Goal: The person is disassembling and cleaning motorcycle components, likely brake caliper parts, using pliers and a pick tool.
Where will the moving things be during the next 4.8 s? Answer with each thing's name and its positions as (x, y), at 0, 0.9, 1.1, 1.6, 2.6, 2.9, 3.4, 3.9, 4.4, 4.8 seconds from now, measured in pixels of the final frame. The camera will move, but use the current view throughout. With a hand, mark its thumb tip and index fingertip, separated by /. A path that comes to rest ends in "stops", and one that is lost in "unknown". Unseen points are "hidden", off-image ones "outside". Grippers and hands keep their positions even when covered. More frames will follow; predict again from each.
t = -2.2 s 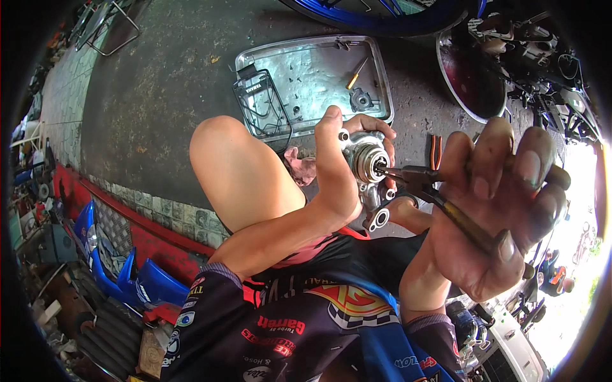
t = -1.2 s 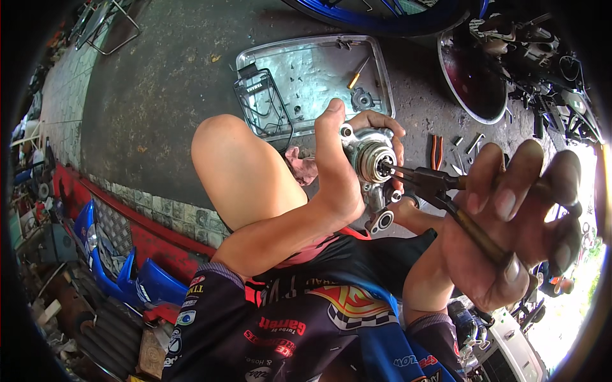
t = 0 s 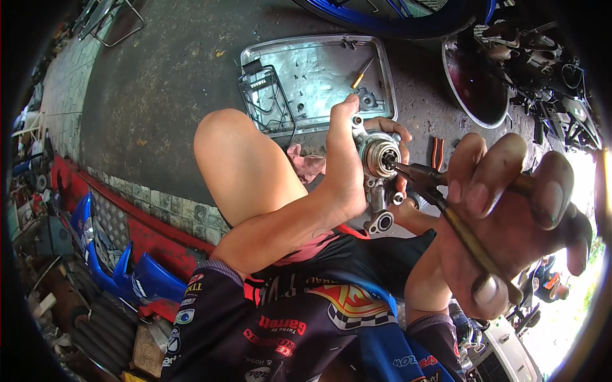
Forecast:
silver cast metal pump housing: (379, 164) (377, 168) (379, 169) (379, 170) (378, 169) (376, 168) (375, 168) (376, 167) (371, 159) (376, 187)
yellow-handled circlip pliers: (435, 185) (437, 191) (438, 190) (438, 189) (441, 189) (441, 188) (438, 185) (439, 188) (426, 202) (408, 230)
left hand: (346, 93)/(404, 135) (347, 97)/(403, 137) (351, 99)/(404, 142) (354, 101)/(405, 141) (349, 100)/(403, 138) (348, 102)/(402, 137) (342, 102)/(399, 135) (346, 101)/(399, 134) (369, 104)/(396, 131) (408, 148)/(392, 174)
right hand: (463, 313)/(572, 283) (506, 288)/(555, 253) (512, 288)/(555, 249) (520, 271)/(560, 201) (523, 275)/(571, 216) (523, 279)/(573, 218) (524, 280)/(575, 190) (520, 276)/(580, 217) (537, 276)/(480, 182) (448, 244)/(406, 227)

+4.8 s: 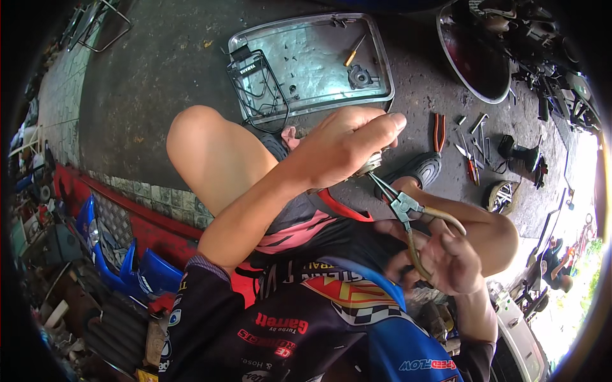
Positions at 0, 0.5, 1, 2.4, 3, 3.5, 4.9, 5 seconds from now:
silver cast metal pump housing: (367, 163) (344, 125) (344, 120) (363, 128) (363, 138) (360, 137) (364, 129) (365, 126)
yellow-handled circlip pliers: (406, 209) (466, 213) (389, 200) (380, 192) (376, 200) (374, 199) (385, 193) (382, 194)
left hand: (398, 118)/(385, 149) (345, 51)/(380, 106) (371, 54)/(374, 114) (391, 83)/(385, 117) (393, 99)/(373, 129) (385, 97)/(372, 128) (377, 81)/(391, 118) (371, 79)/(393, 111)
right hand: (451, 225)/(404, 206) (462, 235)/(455, 240) (403, 249)/(372, 234) (409, 225)/(363, 222) (396, 257)/(357, 232) (392, 251)/(356, 232) (405, 261)/(363, 220) (401, 261)/(361, 222)

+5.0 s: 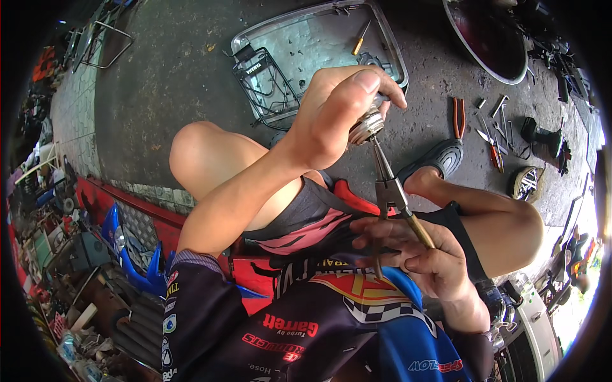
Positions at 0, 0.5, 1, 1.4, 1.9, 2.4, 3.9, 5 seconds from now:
silver cast metal pump housing: (366, 125) (361, 119) (357, 122) (362, 116) (356, 107) (355, 114) (360, 112) (364, 133)
yellow-handled circlip pliers: (391, 196) (388, 202) (389, 207) (393, 201) (391, 185) (394, 184) (398, 179) (398, 196)
left hand: (363, 74)/(399, 104) (338, 87)/(401, 97) (328, 95)/(404, 102) (343, 89)/(410, 74) (336, 28)/(400, 82) (347, 29)/(403, 89) (363, 41)/(384, 103) (382, 84)/(377, 124)
right hand: (411, 268)/(370, 226) (411, 278)/(366, 233) (414, 277)/(368, 242) (422, 272)/(374, 238) (430, 247)/(373, 219) (419, 243)/(381, 211) (433, 258)/(381, 207) (433, 268)/(381, 233)

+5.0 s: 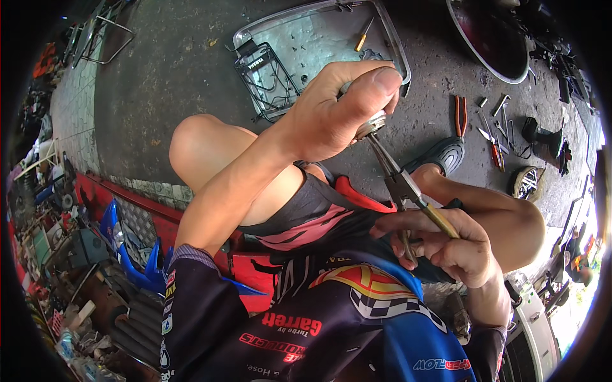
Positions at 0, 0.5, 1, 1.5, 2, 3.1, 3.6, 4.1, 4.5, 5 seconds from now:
silver cast metal pump housing: (371, 124) (365, 119) (360, 107) (363, 112) (373, 119) (382, 124) (381, 125) (378, 130) (376, 129) (376, 122)
yellow-handled circlip pliers: (404, 189) (401, 183) (406, 178) (403, 182) (406, 187) (418, 186) (418, 187) (413, 191) (411, 190) (419, 185)
left hand: (391, 74)/(383, 116) (387, 61)/(377, 111) (359, 30)/(385, 104) (368, 38)/(388, 105) (392, 64)/(388, 112) (425, 70)/(384, 118) (420, 71)/(381, 121) (415, 78)/(371, 120) (410, 78)/(369, 123) (399, 54)/(393, 112)
right hand: (439, 263)/(386, 227) (439, 259)/(381, 215) (443, 260)/(388, 213) (442, 267)/(383, 217) (440, 266)/(387, 217) (440, 244)/(404, 221) (453, 260)/(409, 232) (452, 267)/(398, 235) (447, 273)/(396, 242) (451, 277)/(405, 231)

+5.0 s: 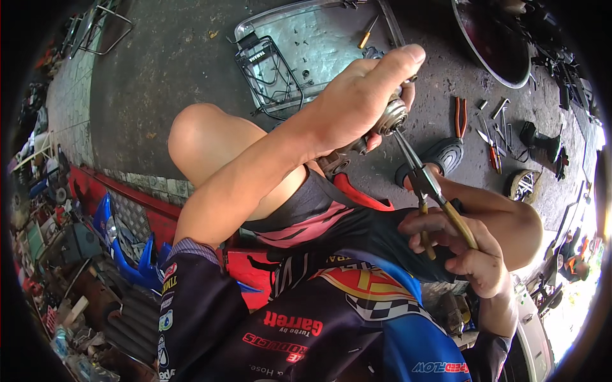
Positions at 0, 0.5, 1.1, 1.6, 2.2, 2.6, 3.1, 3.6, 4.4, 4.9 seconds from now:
left hand: (414, 53)/(403, 110) (420, 63)/(400, 116) (425, 72)/(381, 116) (426, 71)/(384, 115) (389, 28)/(407, 105) (400, 34)/(407, 110) (403, 44)/(403, 110) (400, 40)/(405, 108) (412, 57)/(400, 107) (405, 57)/(394, 104)
right hand: (457, 276)/(410, 229) (460, 272)/(410, 239) (450, 264)/(407, 239) (450, 266)/(408, 248) (454, 275)/(413, 220) (459, 274)/(416, 236) (453, 278)/(416, 216) (446, 272)/(413, 218) (450, 267)/(419, 220) (458, 268)/(409, 221)

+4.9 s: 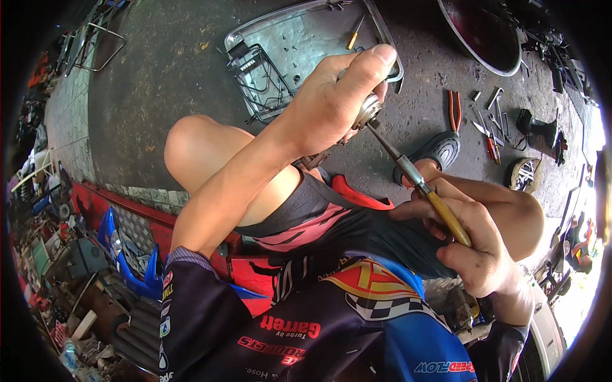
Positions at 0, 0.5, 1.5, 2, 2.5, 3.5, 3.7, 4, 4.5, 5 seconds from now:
silver cast metal pump housing: (364, 113) (363, 113) (363, 114) (365, 115) (365, 116) (350, 99) (352, 98) (338, 95) (307, 85) (473, 65)
yellow-handled circlip pliers: (412, 174) (410, 175) (407, 175) (407, 177) (406, 178) (447, 181) (454, 181) (556, 180) hidden hidden
left hand: (382, 53)/(379, 101) (379, 53)/(376, 104) (378, 54)/(376, 104) (387, 49)/(376, 107) (385, 54)/(377, 107) (317, 5)/(380, 77) (317, 6)/(385, 75) (308, 20)/(367, 71) (293, 22)/(331, 63) outside/(493, 54)
right hand: (455, 262)/(402, 217) (453, 263)/(400, 223) (448, 267)/(400, 226) (446, 272)/(399, 231) (445, 273)/(396, 234) (452, 271)/(420, 236) (458, 269)/(428, 237) (546, 240)/(527, 213) (466, 205)/(471, 200) (438, 199)/(448, 192)

